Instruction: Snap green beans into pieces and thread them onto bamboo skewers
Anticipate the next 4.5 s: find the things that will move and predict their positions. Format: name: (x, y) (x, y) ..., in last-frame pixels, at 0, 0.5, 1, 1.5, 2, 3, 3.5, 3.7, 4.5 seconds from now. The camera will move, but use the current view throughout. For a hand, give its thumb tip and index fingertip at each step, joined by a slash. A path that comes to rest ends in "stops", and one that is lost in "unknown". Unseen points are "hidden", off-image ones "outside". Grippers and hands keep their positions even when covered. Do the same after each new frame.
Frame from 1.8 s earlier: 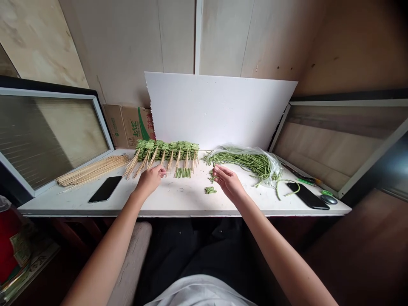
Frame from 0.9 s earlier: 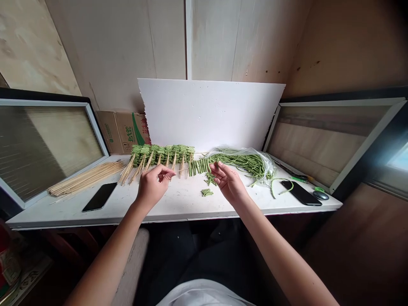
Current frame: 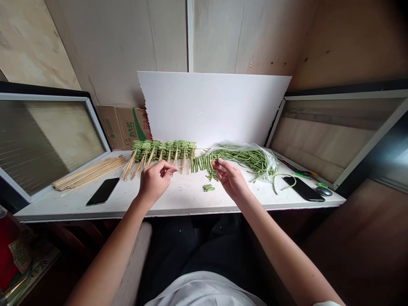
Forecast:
left hand: (174, 167)/(174, 171) (173, 167)/(174, 171) (169, 168)/(174, 172) (168, 169)/(174, 173) (167, 170)/(175, 173) (171, 167)/(174, 171) (167, 168)/(173, 171) (163, 171)/(172, 172) (178, 167)/(176, 168)
right hand: (219, 160)/(216, 160) (218, 160)/(216, 162) (217, 162)/(215, 163) (215, 164)/(214, 165) (216, 165)/(215, 165) (217, 164)/(217, 161) (215, 165)/(215, 163) (214, 167)/(214, 166) (218, 162)/(219, 161)

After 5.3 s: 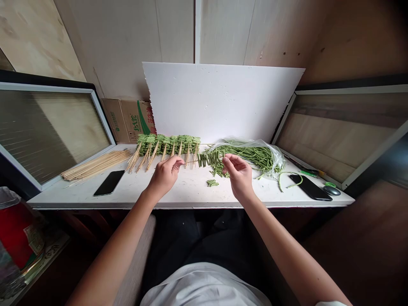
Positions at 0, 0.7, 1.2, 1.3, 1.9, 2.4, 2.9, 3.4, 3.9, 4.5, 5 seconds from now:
bamboo skewer with green bean pieces: (203, 159) (199, 161) (200, 164) (203, 161) (199, 164) (198, 163) (198, 162) (198, 162) (197, 162) (198, 166) (199, 166)
left hand: (178, 163)/(183, 165) (169, 166)/(179, 168) (172, 167)/(181, 170) (176, 166)/(185, 167) (168, 167)/(179, 169) (168, 168)/(179, 167) (169, 168)/(180, 167) (170, 167)/(180, 167) (170, 166)/(179, 167) (171, 169)/(181, 169) (172, 169)/(182, 168)
right hand: (223, 158)/(223, 158) (218, 162)/(218, 162) (217, 163)/(218, 163) (219, 161)/(219, 161) (216, 164)/(217, 164) (216, 165)/(215, 163) (213, 165)/(214, 161) (211, 166)/(212, 166) stops

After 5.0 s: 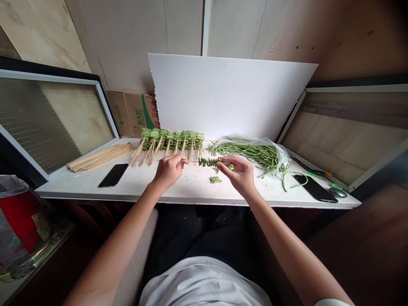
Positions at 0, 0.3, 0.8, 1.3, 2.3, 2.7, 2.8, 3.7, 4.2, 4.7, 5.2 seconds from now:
green bean piece: hidden hidden hidden hidden (217, 178) (218, 173) (218, 169) (219, 160) stops
right hand: (218, 164)/(219, 161) (217, 164)/(219, 161) (223, 160)/(218, 161) (219, 174)/(214, 173) (219, 181)/(216, 178) (216, 174)/(217, 173) (217, 170)/(218, 168) (225, 158)/(222, 158) (223, 159)/(221, 161) stops

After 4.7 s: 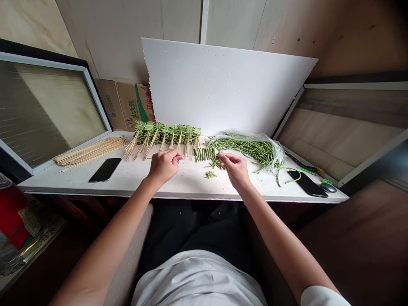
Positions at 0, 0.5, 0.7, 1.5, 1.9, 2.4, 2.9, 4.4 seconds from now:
left hand: (175, 157)/(181, 159) (174, 157)/(181, 159) (174, 156)/(181, 158) (167, 155)/(179, 156) (165, 155)/(178, 156) (167, 152)/(178, 156) (164, 154)/(177, 156) (169, 154)/(181, 159)
right hand: (219, 155)/(219, 156) (219, 157)/(218, 157) (220, 155)/(220, 156) (217, 155)/(217, 159) (215, 158)/(215, 159) (216, 156)/(214, 160) stops

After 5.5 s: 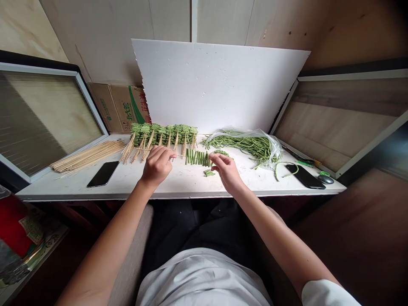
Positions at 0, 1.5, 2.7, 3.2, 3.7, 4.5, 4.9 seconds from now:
bamboo skewer with green bean pieces: (193, 157) (145, 133) (156, 128) (158, 128) (159, 128) hidden hidden
left hand: (164, 155)/(176, 158) (148, 148)/(150, 148) (160, 135)/(158, 135) (166, 134)/(162, 134) (165, 136)/(164, 137) unknown
right hand: (210, 154)/(209, 161) (222, 148)/(220, 152) (221, 166)/(219, 169) (221, 168)/(218, 171) stops

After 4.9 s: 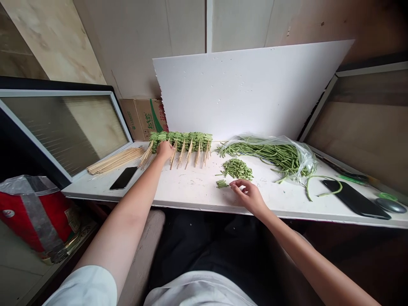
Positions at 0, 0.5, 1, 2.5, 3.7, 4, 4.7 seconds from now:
bare bamboo skewer: hidden hidden hidden (155, 161) (195, 165) (197, 168) (203, 164)
green bean piece: hidden hidden hidden hidden hidden (222, 180) (232, 162)
left hand: (175, 148)/(173, 150) (119, 163)/(118, 163) unknown
right hand: (232, 183)/(230, 186) (236, 181)/(235, 180) (229, 182)/(231, 179) (209, 167)/(209, 168) (224, 178)/(221, 178) (223, 182)/(221, 183) (232, 161)/(233, 160)

